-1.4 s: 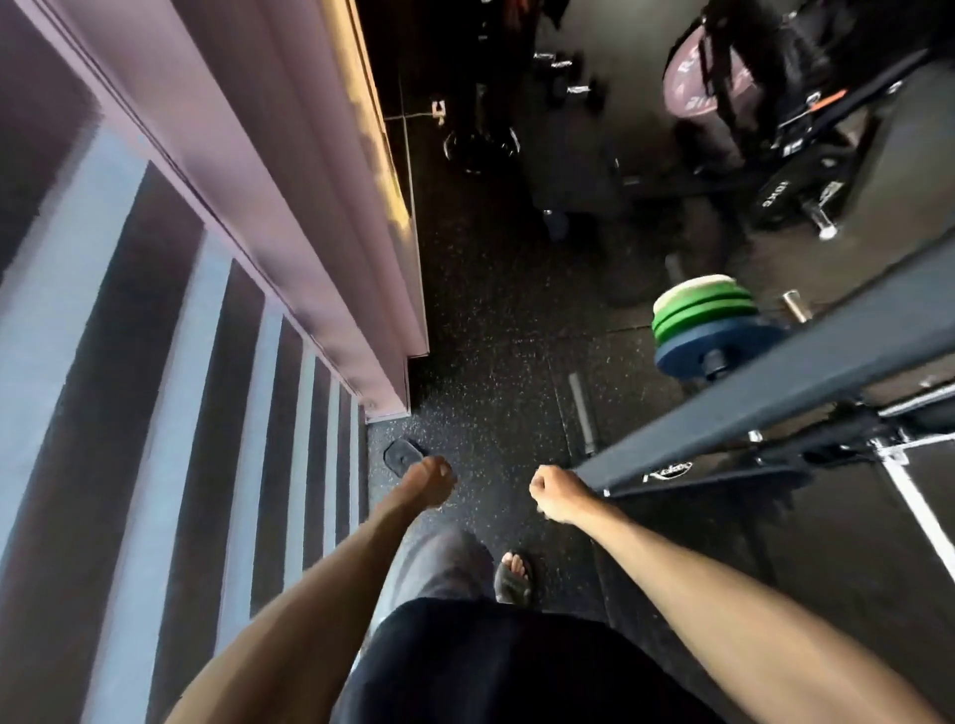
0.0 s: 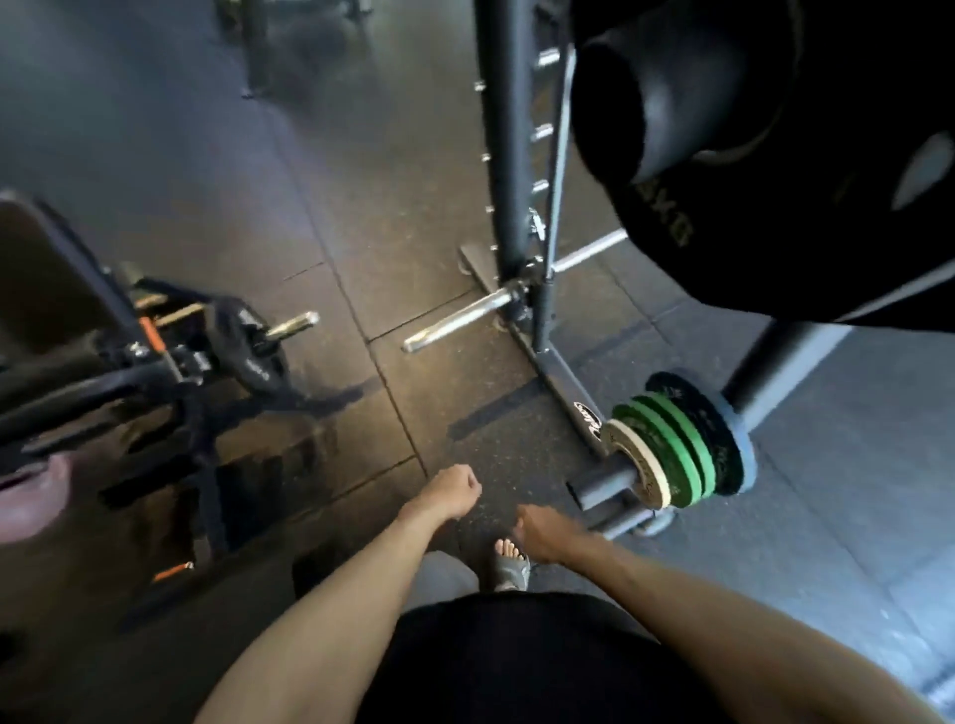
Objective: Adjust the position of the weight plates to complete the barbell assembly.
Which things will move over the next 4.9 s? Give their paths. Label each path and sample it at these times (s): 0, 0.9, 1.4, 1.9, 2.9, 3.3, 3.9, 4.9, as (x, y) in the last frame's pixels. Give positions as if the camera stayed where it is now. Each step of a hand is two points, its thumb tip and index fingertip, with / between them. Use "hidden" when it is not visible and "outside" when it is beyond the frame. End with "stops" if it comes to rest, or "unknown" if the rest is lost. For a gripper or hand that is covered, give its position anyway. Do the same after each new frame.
black Hammer Strength weight plates: (791, 134) (791, 134) (791, 134) (791, 134) (791, 134) outside outside outside
left hand: (478, 485)/(478, 496) (630, 436)/(626, 435) (654, 425)/(649, 418) (667, 374)/(674, 387) outside outside outside outside
right hand: (517, 524)/(520, 526) (650, 465)/(633, 481) (676, 446)/(663, 467) (715, 457)/(710, 473) outside unknown

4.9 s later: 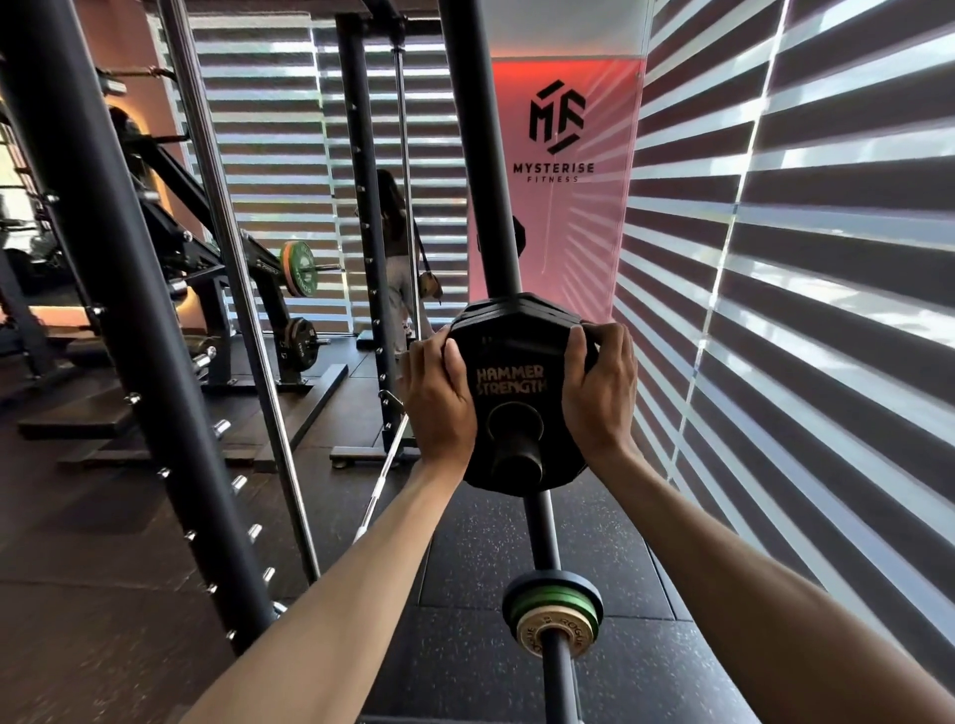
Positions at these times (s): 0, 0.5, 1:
right hand: (578, 330)/(583, 343) (599, 345)/(598, 329) (594, 340)/(586, 327)

